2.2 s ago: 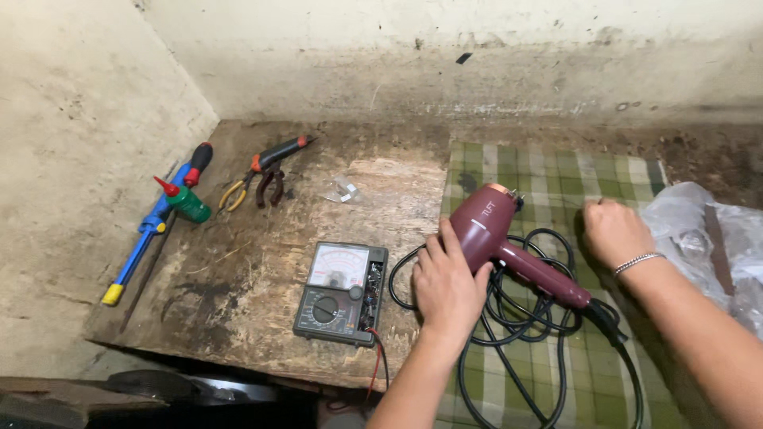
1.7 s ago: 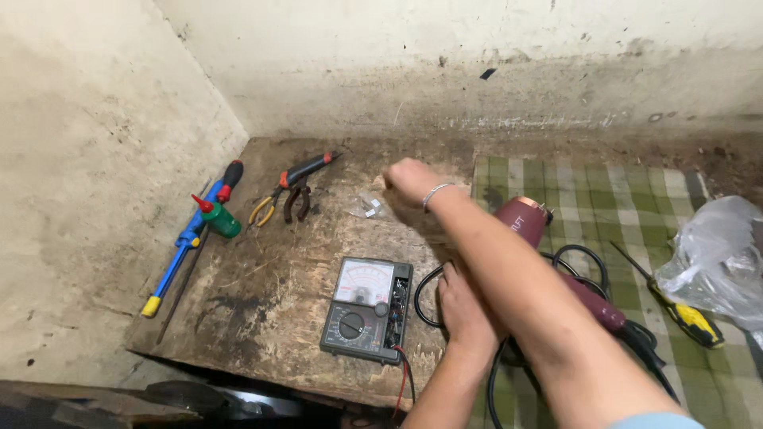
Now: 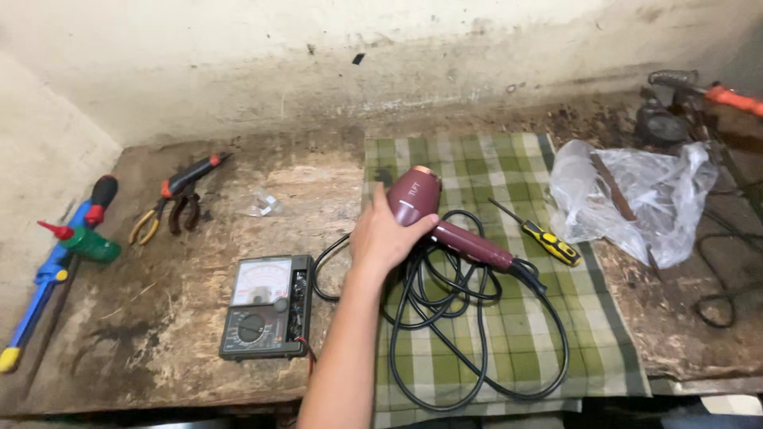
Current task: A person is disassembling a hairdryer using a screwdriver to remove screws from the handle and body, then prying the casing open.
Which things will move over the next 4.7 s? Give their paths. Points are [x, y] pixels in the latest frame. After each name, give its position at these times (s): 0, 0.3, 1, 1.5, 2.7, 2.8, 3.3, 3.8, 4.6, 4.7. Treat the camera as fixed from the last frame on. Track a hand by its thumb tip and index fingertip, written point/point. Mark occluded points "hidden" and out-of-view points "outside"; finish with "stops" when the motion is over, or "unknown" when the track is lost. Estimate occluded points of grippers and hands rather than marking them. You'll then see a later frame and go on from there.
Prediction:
thin metal prying tool: hidden hidden [473, 238] [467, 232] [460, 221] [462, 227] [451, 231] [451, 223] [449, 217] [447, 217]
left hand: [439, 219]/[377, 184] [435, 226]/[383, 190] [430, 231]/[370, 198] [429, 234]/[368, 196] [428, 233]/[366, 195] [428, 233]/[365, 197] [428, 233]/[368, 202] [428, 232]/[367, 199] [430, 239]/[376, 191] [430, 239]/[376, 191]

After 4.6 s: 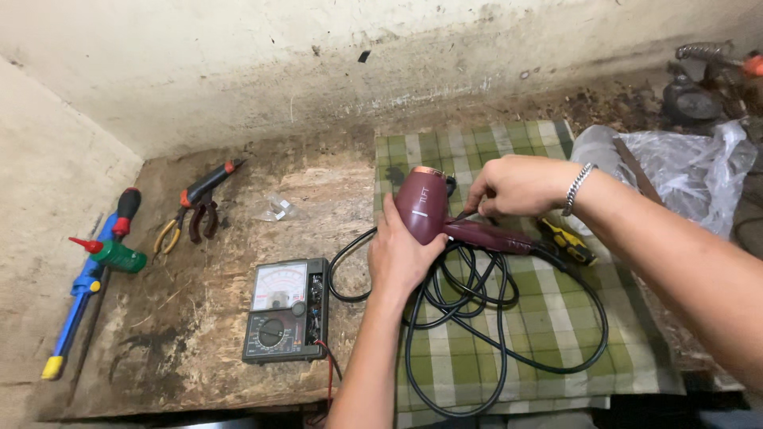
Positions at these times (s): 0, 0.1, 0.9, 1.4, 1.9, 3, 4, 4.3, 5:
thin metal prying tool: [463, 218] [460, 219] [468, 235] [459, 242] [472, 224] [458, 239] hidden hidden [463, 218]
right hand: [479, 213]/[469, 215] [478, 215]/[469, 218] [503, 263]/[483, 246] [485, 268]/[469, 247] [493, 232]/[488, 238] [485, 263]/[470, 235] [479, 241]/[468, 231] [467, 240]/[461, 227] [480, 219]/[465, 221]

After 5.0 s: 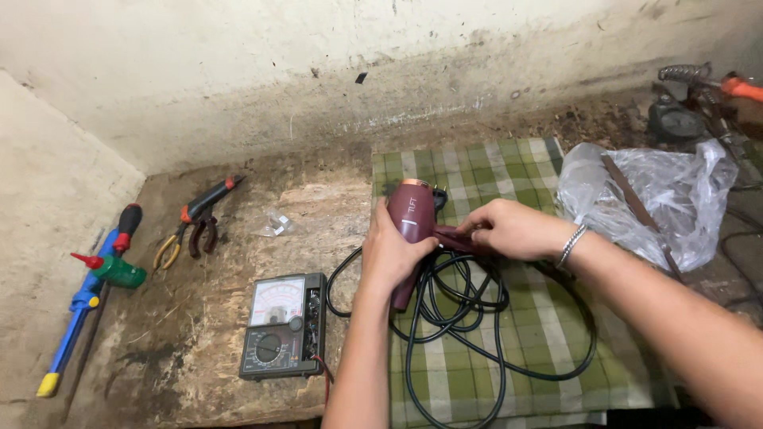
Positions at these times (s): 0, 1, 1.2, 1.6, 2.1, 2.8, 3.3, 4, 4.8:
maroon hairdryer with black cord: [412, 222] [439, 223] [452, 218] [444, 229] [441, 232] [440, 235] [439, 229] [436, 230] [426, 232]
thin metal prying tool: [455, 235] [505, 254] [505, 260] [491, 290] [488, 292] [484, 292] [483, 277] [489, 279] [455, 258]
left hand: [437, 245]/[382, 200] [451, 256]/[403, 174] [453, 247]/[412, 163] [468, 271]/[466, 266] [478, 292]/[471, 273] [482, 297]/[464, 265] [486, 309]/[464, 264] [480, 300]/[465, 273] [484, 295]/[465, 275]
right hand: [472, 236]/[458, 237] [494, 279]/[495, 260] [493, 293]/[492, 275] [473, 302]/[472, 293] [475, 313]/[471, 297] [482, 328]/[479, 289] [493, 314]/[486, 275] [480, 311]/[475, 275] [481, 280]/[463, 263]

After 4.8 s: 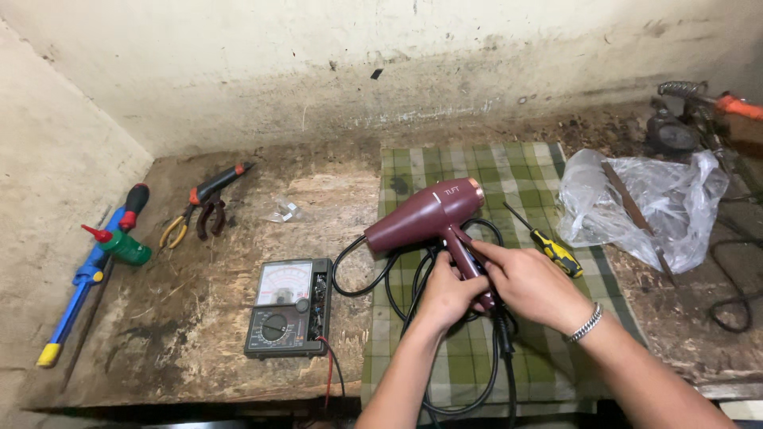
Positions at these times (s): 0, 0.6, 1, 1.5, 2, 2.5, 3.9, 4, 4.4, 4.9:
maroon hairdryer with black cord: [438, 218] [446, 215] [453, 214] [454, 214] [454, 216] [453, 211] [441, 210] [445, 205] [444, 203] [435, 200]
thin metal prying tool: [466, 242] hidden hidden hidden hidden hidden [473, 222] [471, 220] hidden hidden
left hand: [489, 281]/[471, 263] [499, 288]/[485, 274] [457, 241]/[436, 185] [448, 242]/[435, 189] [450, 242]/[433, 188] [447, 238]/[427, 187] [448, 246]/[413, 194] [458, 230]/[415, 192] [455, 236]/[415, 193] [441, 235]/[404, 192]
right hand: [490, 263]/[472, 248] [490, 255]/[473, 254] [489, 259]/[472, 248] [487, 256]/[473, 250] [489, 268]/[479, 240] [481, 265]/[478, 238] [482, 228]/[472, 228] [484, 226]/[472, 230] [484, 242]/[468, 227] [467, 250]/[461, 220]

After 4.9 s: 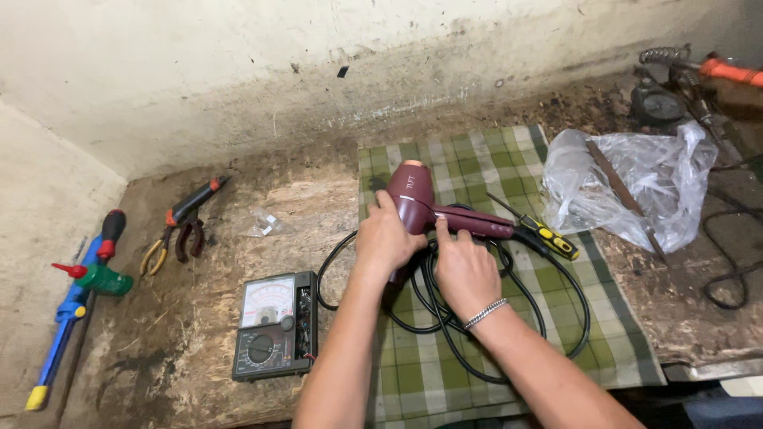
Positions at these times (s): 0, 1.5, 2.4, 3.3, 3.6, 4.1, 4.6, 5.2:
right hand: [450, 255]/[442, 223] [435, 237]/[426, 217] [435, 217]/[424, 207] [429, 230]/[418, 208] [432, 219]/[422, 214] [431, 207]/[426, 214] [426, 219]/[423, 220] [422, 216]/[429, 221]

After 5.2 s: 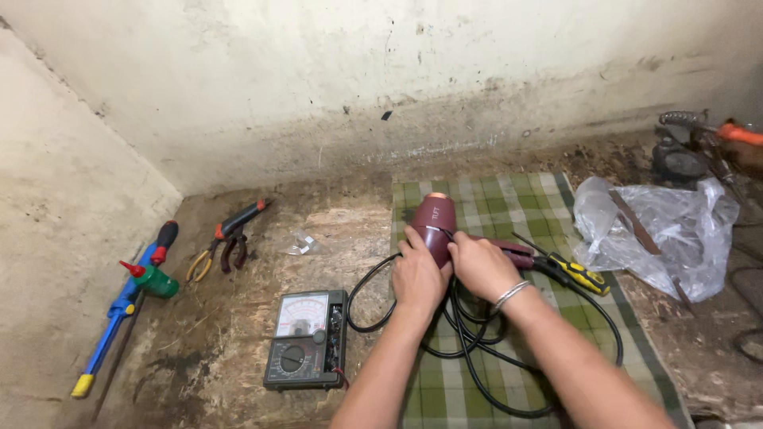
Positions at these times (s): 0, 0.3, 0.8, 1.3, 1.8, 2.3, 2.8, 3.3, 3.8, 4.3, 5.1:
maroon hairdryer with black cord: [435, 234] [438, 233] [427, 229] [469, 233] [458, 246] [432, 250] [426, 257] [422, 263] [427, 265] [465, 310] [466, 280]
thin metal prying tool: [448, 236] [452, 235] [478, 259] [578, 270] [476, 332] [497, 296] [456, 284] [447, 282] [490, 290] [515, 285] [486, 299]
left hand: [452, 260]/[407, 228] [450, 267]/[408, 227] [447, 262]/[401, 226] [472, 272]/[427, 198] [444, 275]/[454, 277] [459, 283]/[439, 277] [439, 228]/[407, 198] [443, 255]/[416, 227] [401, 248]/[386, 253] [396, 307]/[443, 320] [482, 328]/[440, 270]
right hand: [452, 243]/[456, 249] [462, 239]/[455, 245] [490, 279]/[494, 287] [587, 295]/[553, 305] [445, 344]/[464, 307] [512, 324]/[504, 296] [466, 292]/[453, 280] [467, 303]/[456, 285] [473, 307]/[487, 275] [499, 319]/[499, 279] [510, 327]/[488, 296]

